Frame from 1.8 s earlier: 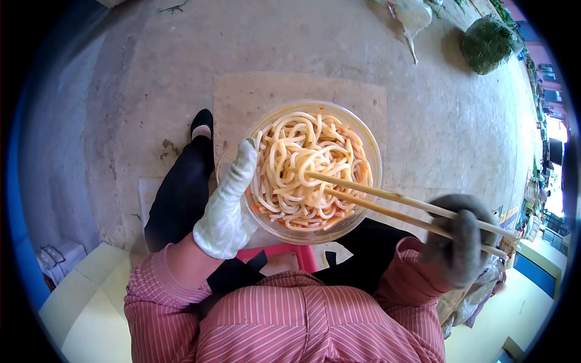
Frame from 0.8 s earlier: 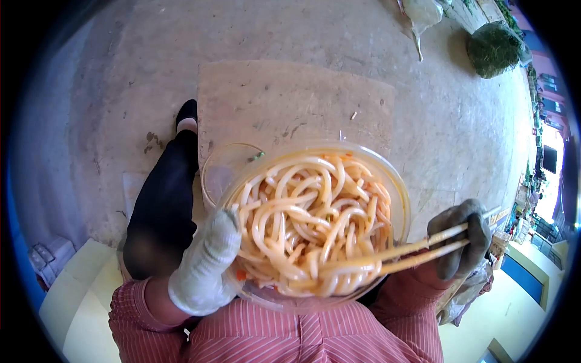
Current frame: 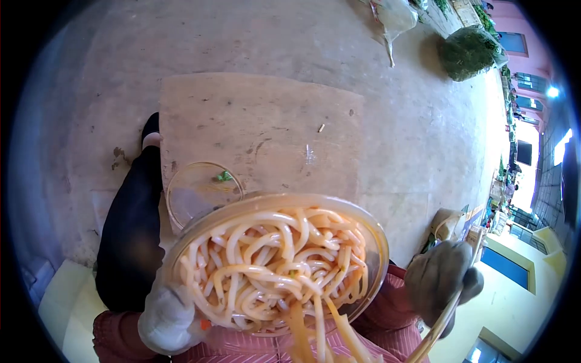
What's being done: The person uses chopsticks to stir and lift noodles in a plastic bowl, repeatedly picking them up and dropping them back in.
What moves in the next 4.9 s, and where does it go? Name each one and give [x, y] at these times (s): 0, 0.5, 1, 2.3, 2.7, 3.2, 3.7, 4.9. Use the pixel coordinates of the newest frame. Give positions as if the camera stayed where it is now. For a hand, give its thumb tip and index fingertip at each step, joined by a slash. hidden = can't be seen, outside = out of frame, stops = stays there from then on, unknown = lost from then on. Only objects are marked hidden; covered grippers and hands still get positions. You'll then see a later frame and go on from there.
pair of wooden chopsticks: [442, 321] [406, 301] [422, 310] [418, 309] [415, 308] [416, 309] [413, 302] [449, 317]
left hand: [140, 289]/[214, 233] [155, 280]/[221, 225] [149, 268]/[217, 213] [150, 267]/[216, 210] [154, 272]/[224, 204] [149, 272]/[225, 203] [148, 261]/[212, 213] [163, 276]/[228, 210]
right hand: [465, 268]/[459, 270] [464, 238]/[462, 239] [471, 254]/[449, 267] [480, 254]/[469, 253] [457, 270]/[482, 244] [452, 277]/[483, 248] [460, 257]/[467, 235] [490, 248]/[467, 275]

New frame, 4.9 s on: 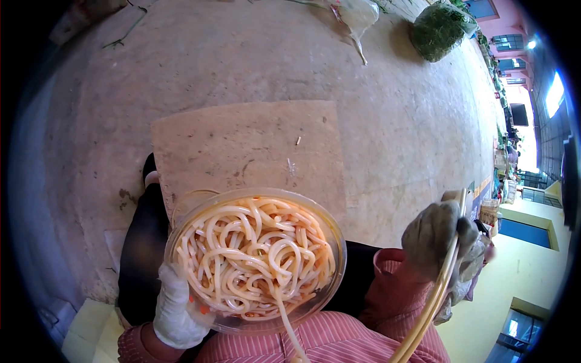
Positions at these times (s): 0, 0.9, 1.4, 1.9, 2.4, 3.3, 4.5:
pair of wooden chopsticks: [438, 295] [423, 295] [439, 293] [406, 286] [389, 264] [360, 335] [407, 280]
left hand: [157, 265]/[212, 222] [156, 262]/[210, 224] [159, 263]/[215, 219] [159, 258]/[211, 219] [159, 257]/[213, 210] unknown
right hand: [468, 217]/[448, 249] [476, 225]/[450, 241] [476, 208]/[456, 239] [453, 239]/[450, 204] [421, 263]/[393, 250] [353, 342]/[356, 328] [420, 280]/[396, 267]

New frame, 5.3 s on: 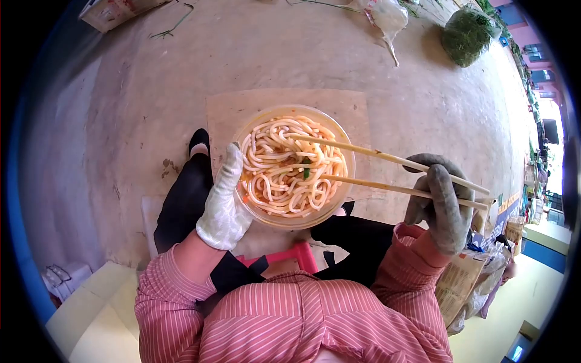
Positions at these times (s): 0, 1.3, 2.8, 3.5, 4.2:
pair of wooden chopsticks: [395, 173] [367, 156] [448, 178] [434, 170] [383, 174]
left hand: [230, 145]/[266, 135] [228, 147]/[265, 140] [248, 148]/[279, 138] [237, 148]/[269, 137] [235, 149]/[271, 142]
right hand: [437, 167]/[417, 163] [421, 141]/[398, 150] [472, 167]/[450, 172] [459, 161]/[437, 164] [423, 167]/[423, 148]

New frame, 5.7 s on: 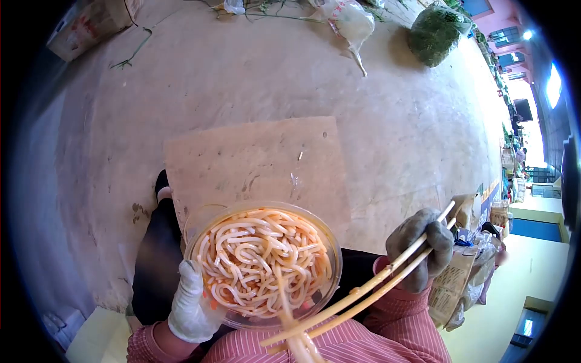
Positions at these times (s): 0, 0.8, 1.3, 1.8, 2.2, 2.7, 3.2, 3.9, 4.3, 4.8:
clear plastic bowl of noodles: [264, 265] [263, 264] [262, 264] [265, 262] [267, 260] [269, 261] [257, 251] [258, 249] [253, 246] [252, 246]
pair of wooden chopsticks: [374, 289] [432, 307] [404, 280] [399, 293] [388, 276] [383, 244] [403, 253] [419, 252] [405, 287] [383, 313]
right hand: [429, 242]/[418, 227] [452, 264]/[433, 280] [446, 207]/[431, 225] [457, 233]/[439, 246] [454, 230]/[432, 236] [449, 217]/[421, 218] [409, 253]/[389, 257] [426, 254]/[405, 255] [404, 301]/[391, 293] [379, 326]/[377, 315]

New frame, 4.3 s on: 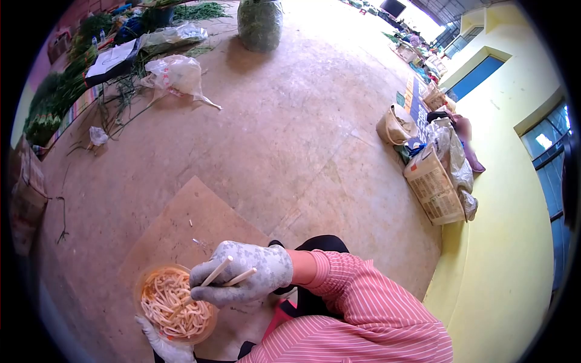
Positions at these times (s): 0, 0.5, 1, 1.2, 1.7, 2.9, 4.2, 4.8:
clear plastic bowl of noodles: [176, 304] [175, 304] [174, 302] [175, 302] [176, 302] [176, 305] [161, 302] [165, 303]
pair of wooden chopsticks: [209, 287] [206, 310] [207, 289] [205, 297] [194, 280] [185, 281] [196, 318] [193, 285]
right hand: [200, 298]/[204, 295] [202, 320]/[207, 313] [197, 298]/[207, 292] [199, 306]/[198, 299] [188, 286]/[196, 286] [184, 283]/[185, 282] [198, 310]/[201, 301] [198, 273]/[195, 270]

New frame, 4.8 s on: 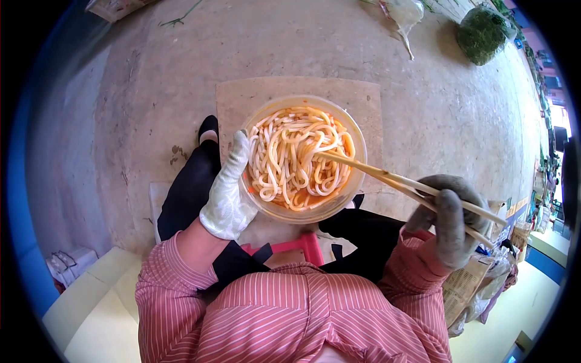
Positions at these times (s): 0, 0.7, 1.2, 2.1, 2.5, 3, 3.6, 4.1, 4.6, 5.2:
clear plastic bowl of noodles: [301, 159] [298, 156] [295, 156] [296, 159] [295, 160] [294, 163] [293, 166] [294, 171] [297, 175] [295, 168]
pair of wooden chopsticks: [409, 188] [381, 207] [386, 168] [383, 147] [387, 182] [372, 166] [371, 170] [439, 242] [438, 214] [389, 222]
right hand: [447, 190]/[429, 180] [424, 210]/[405, 199] [428, 157]/[407, 158] [443, 137]/[417, 143] [451, 180]/[427, 163] [425, 150]/[404, 150] [424, 145]/[408, 144] [438, 218]/[434, 218] [454, 182]/[438, 187] [439, 160]/[427, 168]

